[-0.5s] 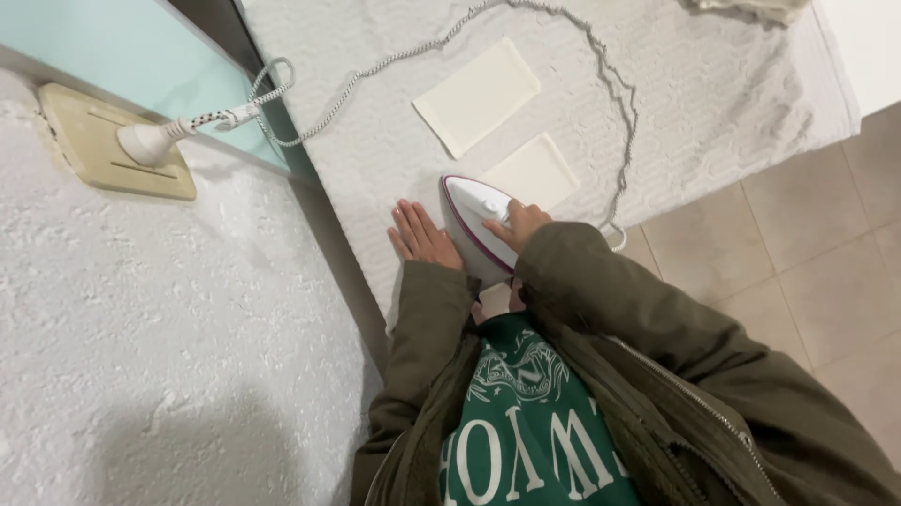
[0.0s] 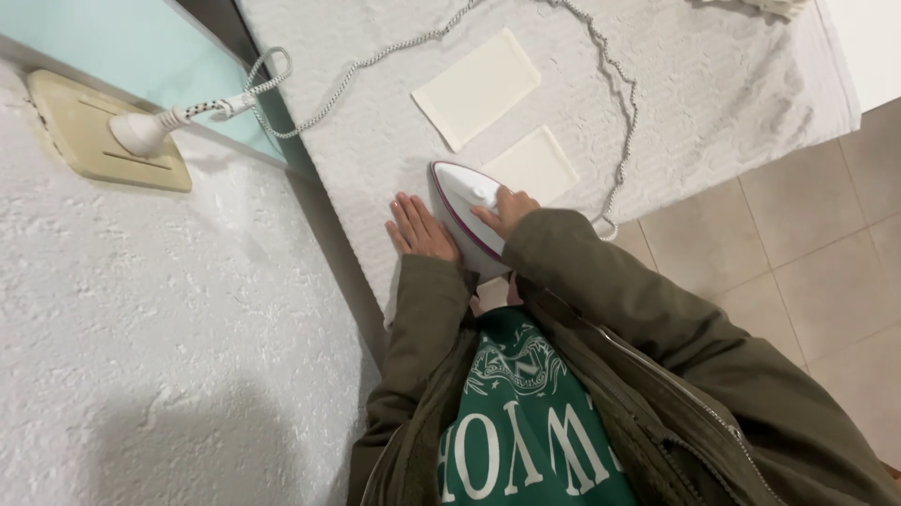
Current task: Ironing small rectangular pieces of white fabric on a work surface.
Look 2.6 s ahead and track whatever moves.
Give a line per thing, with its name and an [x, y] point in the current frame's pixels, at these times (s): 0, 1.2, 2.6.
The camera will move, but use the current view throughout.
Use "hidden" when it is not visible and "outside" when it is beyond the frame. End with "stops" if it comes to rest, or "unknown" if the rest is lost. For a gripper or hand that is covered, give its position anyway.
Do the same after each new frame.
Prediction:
white and purple clothes iron: [473, 208] [473, 207] [491, 218]

